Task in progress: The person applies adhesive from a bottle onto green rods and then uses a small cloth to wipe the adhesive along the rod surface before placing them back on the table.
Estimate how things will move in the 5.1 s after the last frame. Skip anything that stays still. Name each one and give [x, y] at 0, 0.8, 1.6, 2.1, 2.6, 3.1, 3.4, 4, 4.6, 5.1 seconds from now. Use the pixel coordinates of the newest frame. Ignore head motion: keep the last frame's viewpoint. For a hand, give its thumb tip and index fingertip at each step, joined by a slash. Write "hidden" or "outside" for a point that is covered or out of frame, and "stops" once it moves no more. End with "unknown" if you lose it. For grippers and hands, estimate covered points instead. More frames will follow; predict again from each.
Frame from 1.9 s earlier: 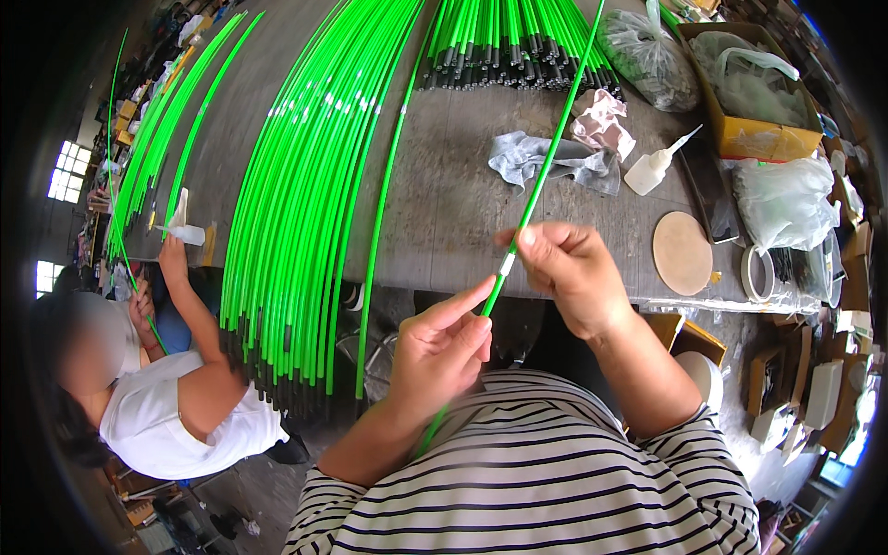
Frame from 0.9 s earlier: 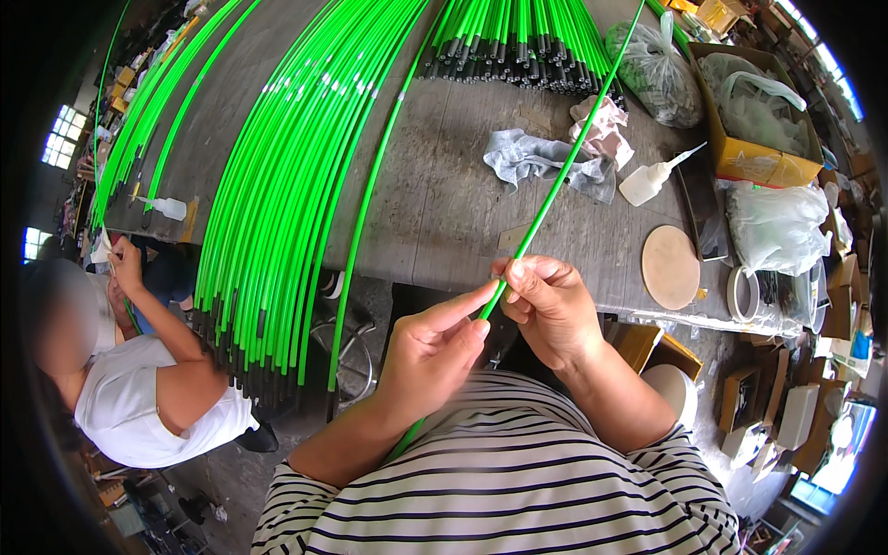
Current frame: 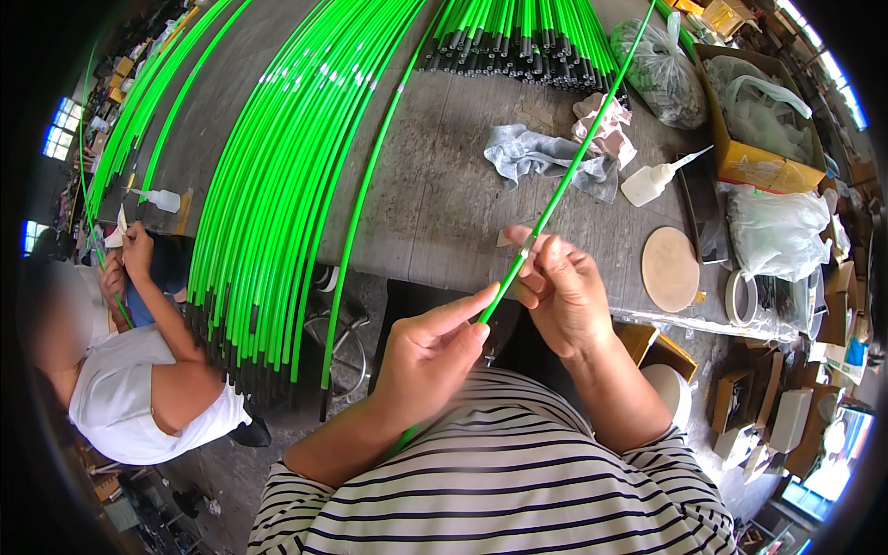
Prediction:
green rod with metal ferrule: [522, 257] [486, 215] [485, 212] [485, 209] [482, 207] [480, 206] [470, 204] [483, 207] [509, 228] [509, 240]
white glue bottle with long nozzle: [648, 183] [644, 238] [608, 306] [607, 307] [608, 309] [617, 299] [683, 222] [657, 184] [647, 187] [647, 187]
left hand: [483, 336]/[493, 291] [466, 314]/[459, 259] unknown
right hand: [546, 244]/[527, 251] [631, 255]/[651, 217] [576, 330]/[618, 282] [574, 330]/[616, 286] [574, 332]/[615, 289] [595, 315]/[624, 281] [678, 235]/[683, 206] [645, 197]/[666, 178] [537, 219]/[523, 219] [532, 230]/[509, 226]

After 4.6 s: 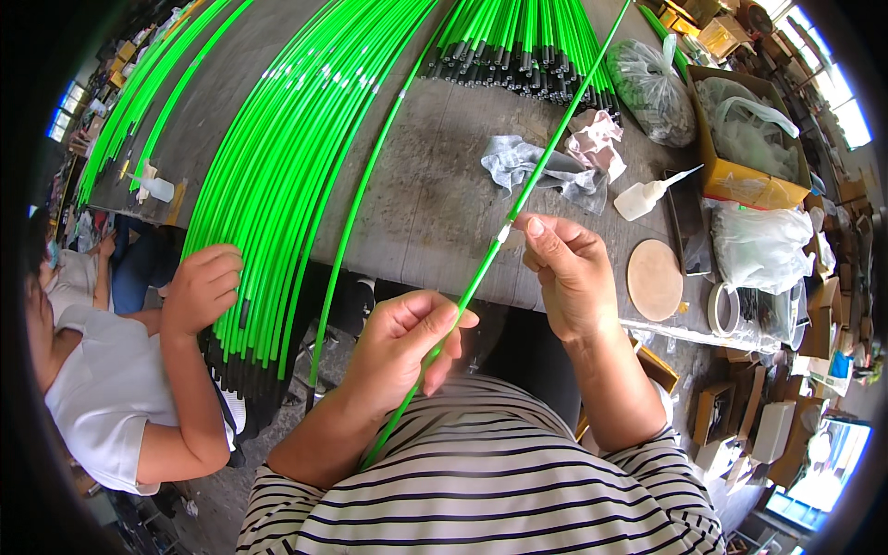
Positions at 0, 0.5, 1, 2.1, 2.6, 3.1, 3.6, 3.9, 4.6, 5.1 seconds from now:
green rod with metal ferrule: [504, 233] [504, 244] [499, 249] [488, 261] [500, 276] [491, 270] [509, 298] [507, 292] [465, 240] [511, 224]
small grey-blue cloth: [544, 169] [544, 169] [544, 169] [544, 169] [544, 169] [544, 169] [544, 169] [544, 169] [523, 172] [501, 245]
left hand: [451, 304]/[469, 325] [449, 310]/[478, 330] [454, 309]/[471, 331] [450, 307]/[470, 329] [458, 305]/[438, 371] [471, 308]/[446, 345] [472, 325]/[426, 372] [479, 326]/[450, 376] [435, 281]/[419, 343] [475, 283]/[482, 321]
right hand: [531, 225]/[516, 225] [526, 235]/[504, 231] [518, 241]/[503, 239] [514, 260]/[501, 250] [516, 271]/[506, 265] [498, 271]/[499, 266] [520, 297]/[512, 285] [511, 291]/[507, 288] [582, 179]/[584, 166] [540, 236]/[533, 232]

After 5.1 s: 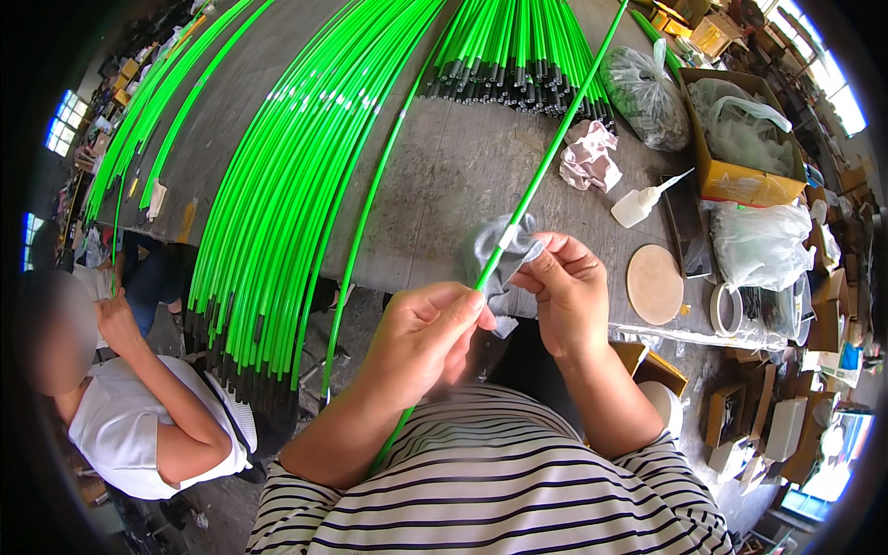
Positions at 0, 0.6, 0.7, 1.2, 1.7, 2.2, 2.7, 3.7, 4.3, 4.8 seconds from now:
green rod with metal ferrule: [508, 237] [520, 246] [522, 248] [530, 252] [529, 248] [519, 236] [500, 227] outside hidden hidden
small grey-blue cloth: [501, 257] [479, 257] [479, 260] [485, 261] [486, 258] [488, 244] [520, 197] stops
left hand: [476, 293]/[484, 329] [488, 318]/[476, 315] [490, 321]/[474, 322] [484, 316]/[495, 343] [491, 327]/[487, 333] [467, 313]/[480, 330] [450, 297]/[472, 324] [512, 70]/[494, 83] [540, 190]/[536, 170] [492, 250]/[490, 248]
right hand: [538, 247]/[531, 243] [516, 276]/[532, 264] [520, 279]/[535, 267] [535, 276]/[544, 266] [533, 277]/[542, 262] [532, 250]/[546, 242] [508, 261]/[515, 268] [552, 279]/[556, 275] [546, 282]/[563, 306] [563, 259]/[576, 282]

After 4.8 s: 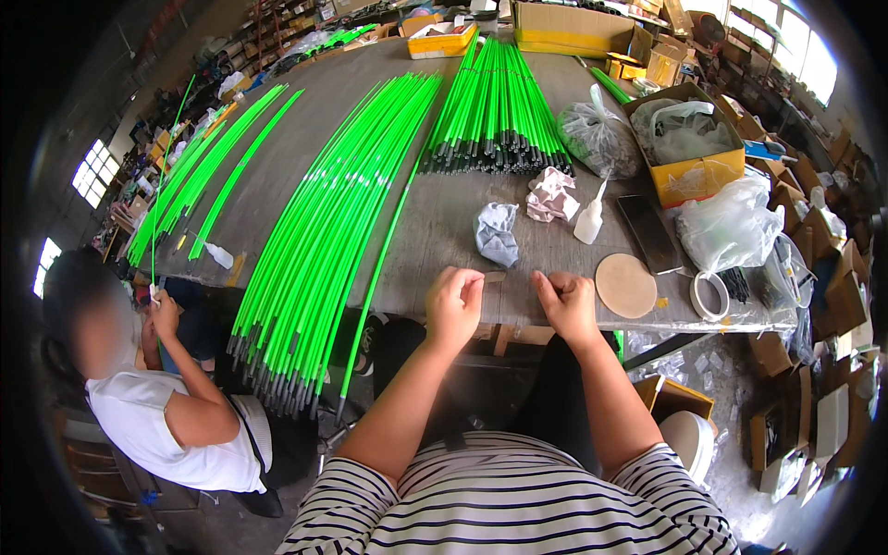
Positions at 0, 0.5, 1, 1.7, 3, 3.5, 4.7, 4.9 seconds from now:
green rod with metal ferrule: [407, 190] [407, 190] [405, 176] [485, 329] [509, 315] [492, 299] [489, 307] [489, 307]
white glue bottle with long nozzle: [588, 221] [588, 221] [588, 221] [588, 221] [588, 221] [603, 223] [560, 357] [558, 357]
left hand: [479, 279]/[478, 278] [478, 293]/[477, 288] [361, 360]/[357, 360] [446, 388]/[458, 417] [471, 390]/[475, 353] [463, 373]/[460, 334] stops
right hand: [536, 277]/[553, 297] [582, 266]/[578, 302] [568, 270]/[573, 300] [512, 301]/[495, 320] [560, 274]/[575, 265] [582, 234]/[591, 220] [542, 373]/[568, 340] [541, 372]/[567, 340]

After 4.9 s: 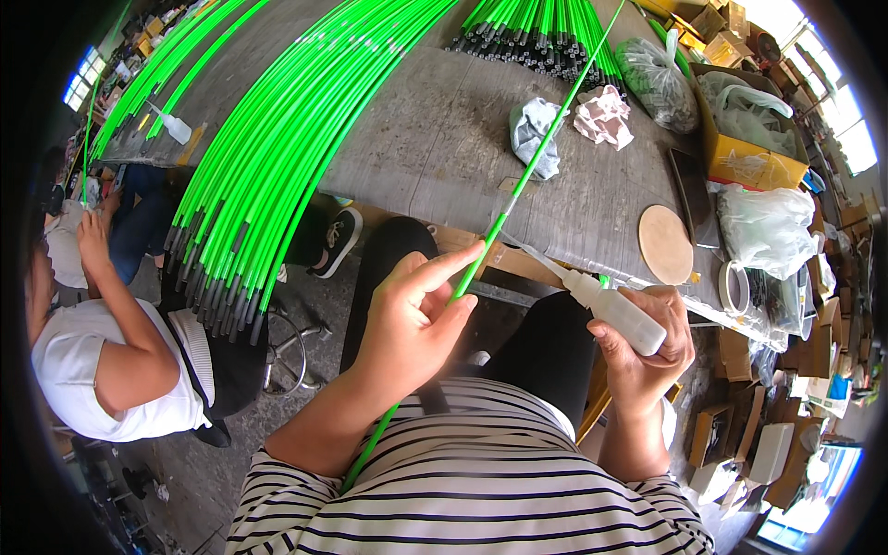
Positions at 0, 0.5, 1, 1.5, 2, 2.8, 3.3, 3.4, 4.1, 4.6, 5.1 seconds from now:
green rod with metal ferrule: [498, 222] [501, 221] [506, 212] [508, 204] [488, 195] [535, 222] [548, 246] [548, 248] [535, 266] [524, 273] [528, 281]
white glue bottle with long nozzle: [619, 315] [622, 315] [620, 317] [618, 315] [665, 210] [623, 168] stops
left hand: [466, 302]/[478, 248] [467, 302]/[479, 248] [469, 297]/[480, 253] [455, 280]/[479, 260] [453, 284]/[444, 276] [468, 304]/[491, 322] [480, 324]/[505, 339] [481, 326]/[505, 341] [491, 329]/[500, 339] [491, 331]/[480, 336] [491, 329]/[503, 347]
right hand: [581, 326]/[623, 292] [584, 327]/[624, 295] [586, 327]/[622, 299] [582, 326]/[620, 295] [645, 213]/[659, 194] [592, 220]/[590, 219] [569, 243]/[552, 238] [569, 247]/[553, 241] [549, 257]/[553, 261] [532, 264]/[528, 267] [543, 275]/[536, 269]

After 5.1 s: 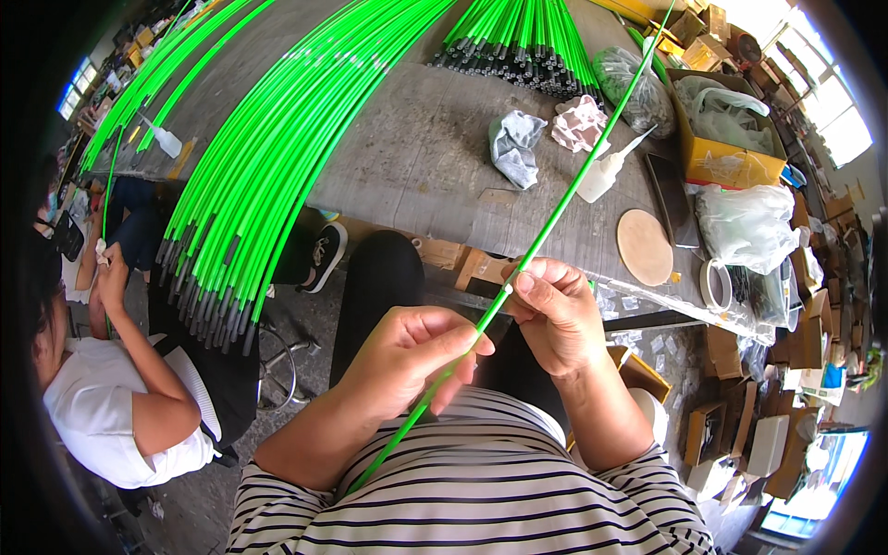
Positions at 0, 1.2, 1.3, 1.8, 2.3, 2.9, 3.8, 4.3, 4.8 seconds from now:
green rod with metal ferrule: [509, 286] [519, 325] [517, 323] [423, 228] [437, 205] [516, 260] [542, 289] [537, 283] [528, 274]
small grey-blue cloth: [516, 148] [516, 148] [516, 148] [516, 148] [501, 196] [487, 246] [487, 279] [482, 277] [470, 276]
left hand: [475, 332]/[487, 350] [492, 332]/[444, 387] [496, 337]/[452, 393] [411, 257]/[396, 315] [411, 237]/[399, 309] [495, 314]/[489, 344] [504, 338]/[501, 360] [497, 339]/[488, 355] [475, 325]/[482, 355]
right hand: [523, 280]/[517, 275] [533, 321]/[521, 311] [530, 320]/[520, 311] [519, 197]/[527, 186] [533, 181]/[525, 179] [522, 313]/[529, 295] [539, 310]/[564, 304] [532, 299]/[555, 294] [524, 286]/[542, 276]

